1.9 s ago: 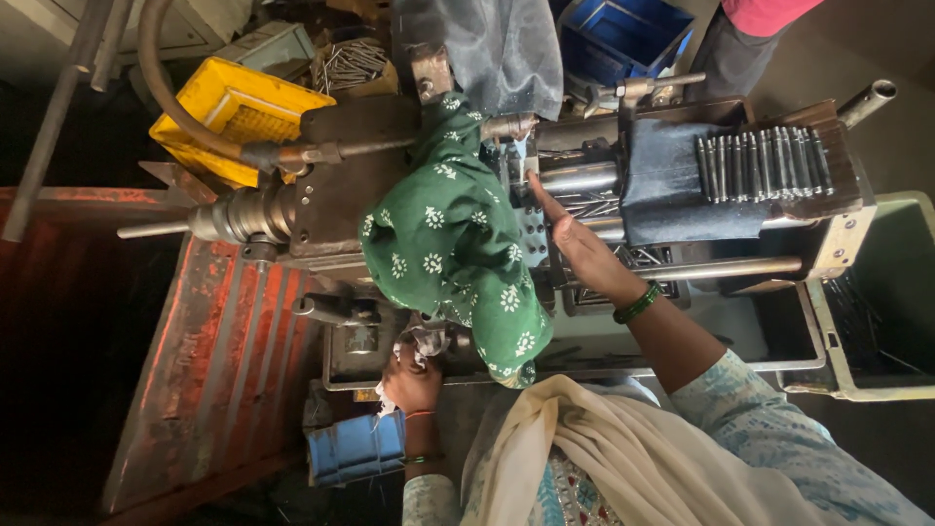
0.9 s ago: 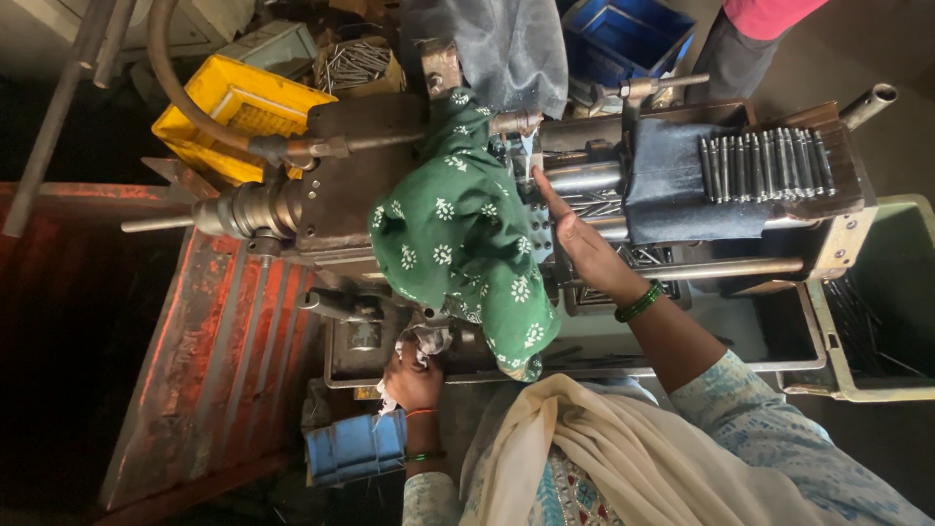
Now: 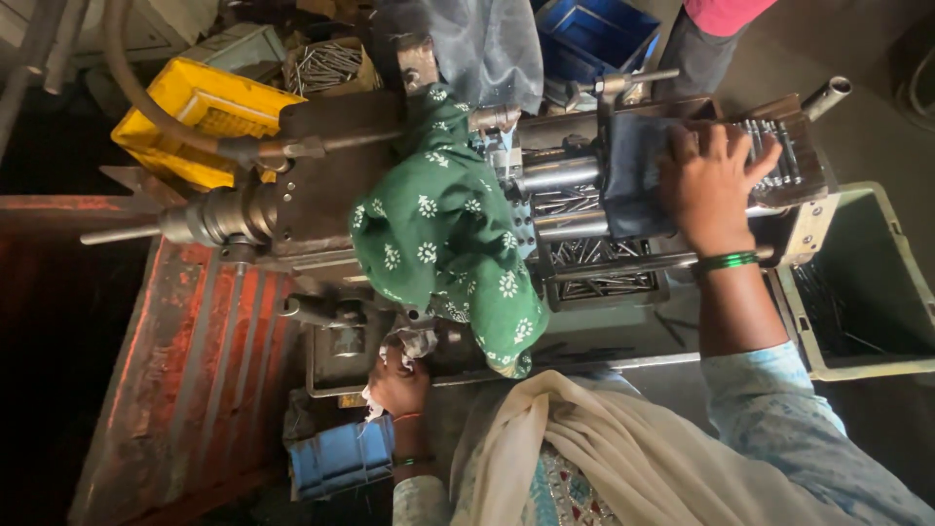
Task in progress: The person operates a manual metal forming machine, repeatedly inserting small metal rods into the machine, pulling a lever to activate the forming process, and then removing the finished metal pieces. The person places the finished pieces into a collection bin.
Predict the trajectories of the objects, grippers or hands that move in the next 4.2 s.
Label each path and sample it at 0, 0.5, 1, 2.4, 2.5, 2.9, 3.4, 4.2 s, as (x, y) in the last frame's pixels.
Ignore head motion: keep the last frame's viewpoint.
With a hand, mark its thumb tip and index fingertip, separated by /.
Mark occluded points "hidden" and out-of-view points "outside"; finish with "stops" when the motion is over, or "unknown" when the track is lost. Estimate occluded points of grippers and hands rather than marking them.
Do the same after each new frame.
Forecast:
white rag: (409, 346) (410, 349) (408, 350) (381, 339) (377, 340) (368, 353) stops
left hand: (415, 360)/(399, 340) (416, 362)/(401, 341) (415, 359)/(401, 340) (392, 343)/(374, 333) (385, 340)/(363, 336) (389, 351)/(381, 320) (377, 377)/(312, 348) (309, 312)/(283, 310)
right hand: (664, 160)/(678, 140) (674, 172)/(691, 129) (677, 163)/(696, 142) (531, 188)/(523, 172) (531, 188)/(523, 171) (527, 189)/(519, 172) (527, 189)/(520, 171) (521, 195)/(514, 176)

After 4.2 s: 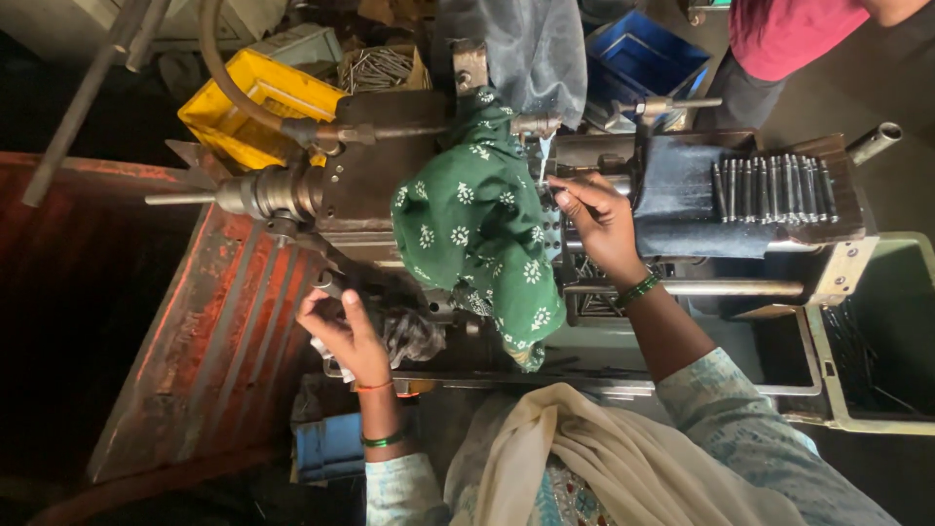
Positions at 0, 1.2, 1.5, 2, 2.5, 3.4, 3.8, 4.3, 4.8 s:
small steel rod: (554, 181) (551, 184) (548, 187) (535, 184) hidden hidden hidden hidden hidden
right hand: (557, 199)/(552, 181) (554, 204)/(548, 184) (553, 194)/(550, 184) (538, 180)/(543, 174) (615, 178)/(612, 176) (571, 195)/(536, 177) (578, 218)/(545, 186) stops

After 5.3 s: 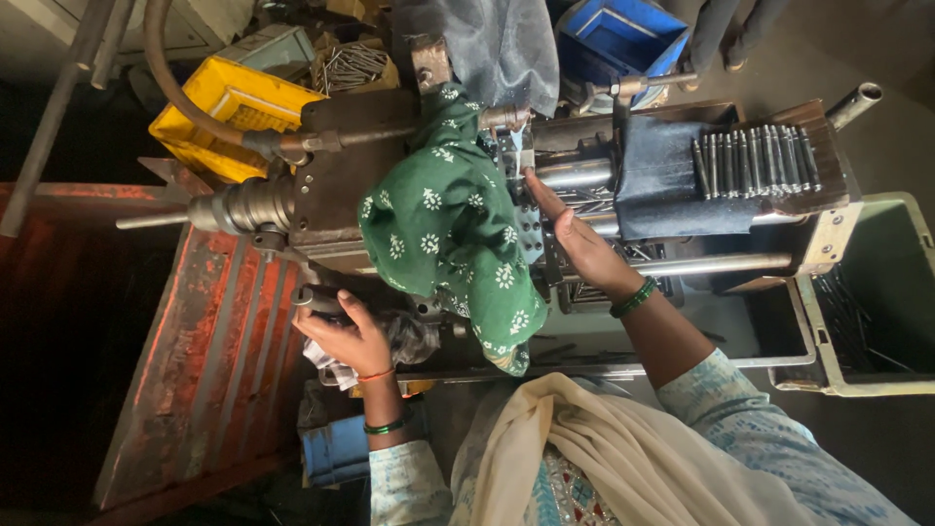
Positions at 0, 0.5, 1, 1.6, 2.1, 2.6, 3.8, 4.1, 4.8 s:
right hand: (564, 211)/(531, 177) (559, 214)/(530, 175) (559, 212)/(531, 175) (561, 211)/(532, 172) (561, 210)/(531, 169) (555, 210)/(529, 169) (562, 201)/(527, 173) (552, 212)/(537, 165) (690, 153)/(705, 137)

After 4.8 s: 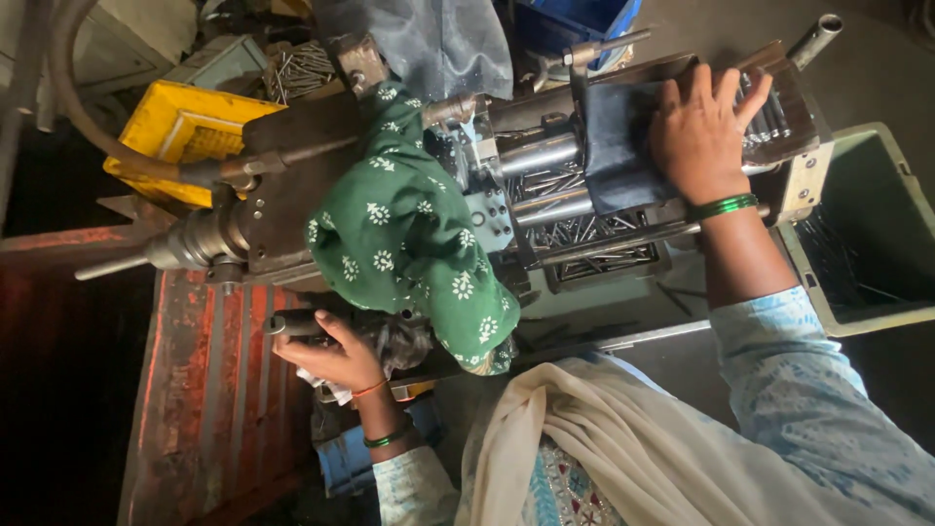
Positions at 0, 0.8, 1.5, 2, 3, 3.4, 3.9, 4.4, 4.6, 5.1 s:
small steel rod: (663, 127) (659, 124) (640, 154) (640, 149) (651, 126) (636, 167) hidden hidden hidden hidden
steel lever handle: (292, 324) (295, 327) (293, 330) (289, 328) (276, 333) (278, 337) (276, 337) (272, 339) (273, 334) (262, 330)
left hand: (320, 312)/(288, 318) (322, 317)/(288, 323) (320, 316)/(288, 326) (317, 317)/(284, 325) (306, 320)/(258, 339) (309, 324)/(264, 341) (307, 325)/(260, 343) (309, 321)/(262, 336) (311, 313)/(266, 327) (314, 295)/(277, 317)
right hand: (665, 120)/(678, 101) (650, 140)/(665, 122) (635, 160)/(639, 152) (631, 154)/(637, 150) (633, 133)/(639, 137) (631, 176)/(631, 179) (531, 263)/(520, 260) (503, 253)/(497, 245) (525, 262)/(523, 258) (616, 242)/(600, 237)

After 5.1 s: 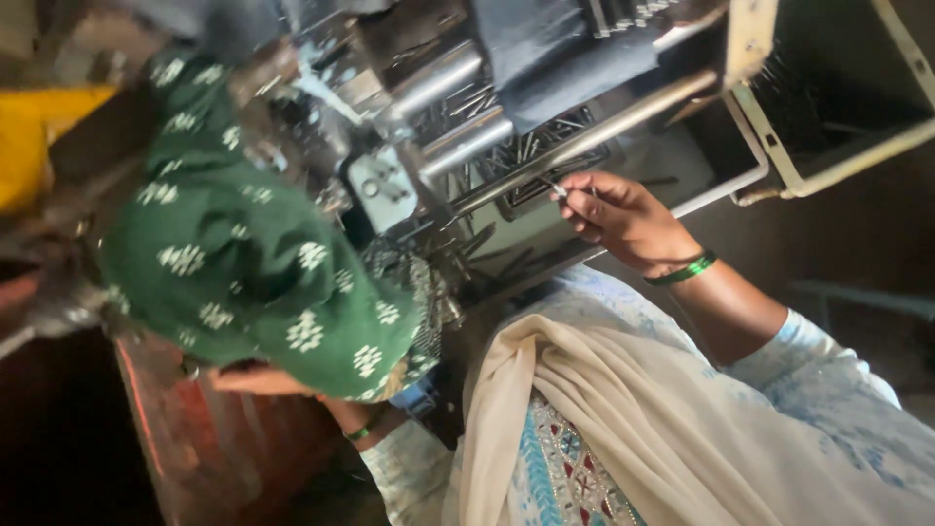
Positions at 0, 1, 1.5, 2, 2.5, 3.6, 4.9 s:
machined steel pin: (560, 191) (650, 181) (653, 180) (568, 201) hidden hidden hidden
steel lever handle: (202, 365) (194, 344) (203, 353) (209, 350) (239, 341) (249, 338) (248, 343)
left hand: (249, 317)/(220, 344) (255, 315)/(231, 338) (259, 309)/(233, 334) (258, 312)/(231, 337) (265, 323)/(233, 335) (277, 319)/(237, 338) (277, 323)/(237, 344)
right hand: (579, 200)/(562, 194) (667, 170)/(634, 176) (671, 161)/(639, 184) (597, 216)/(575, 201) (604, 180)/(603, 165) (411, 117)/(430, 122) (446, 124)/(442, 136)

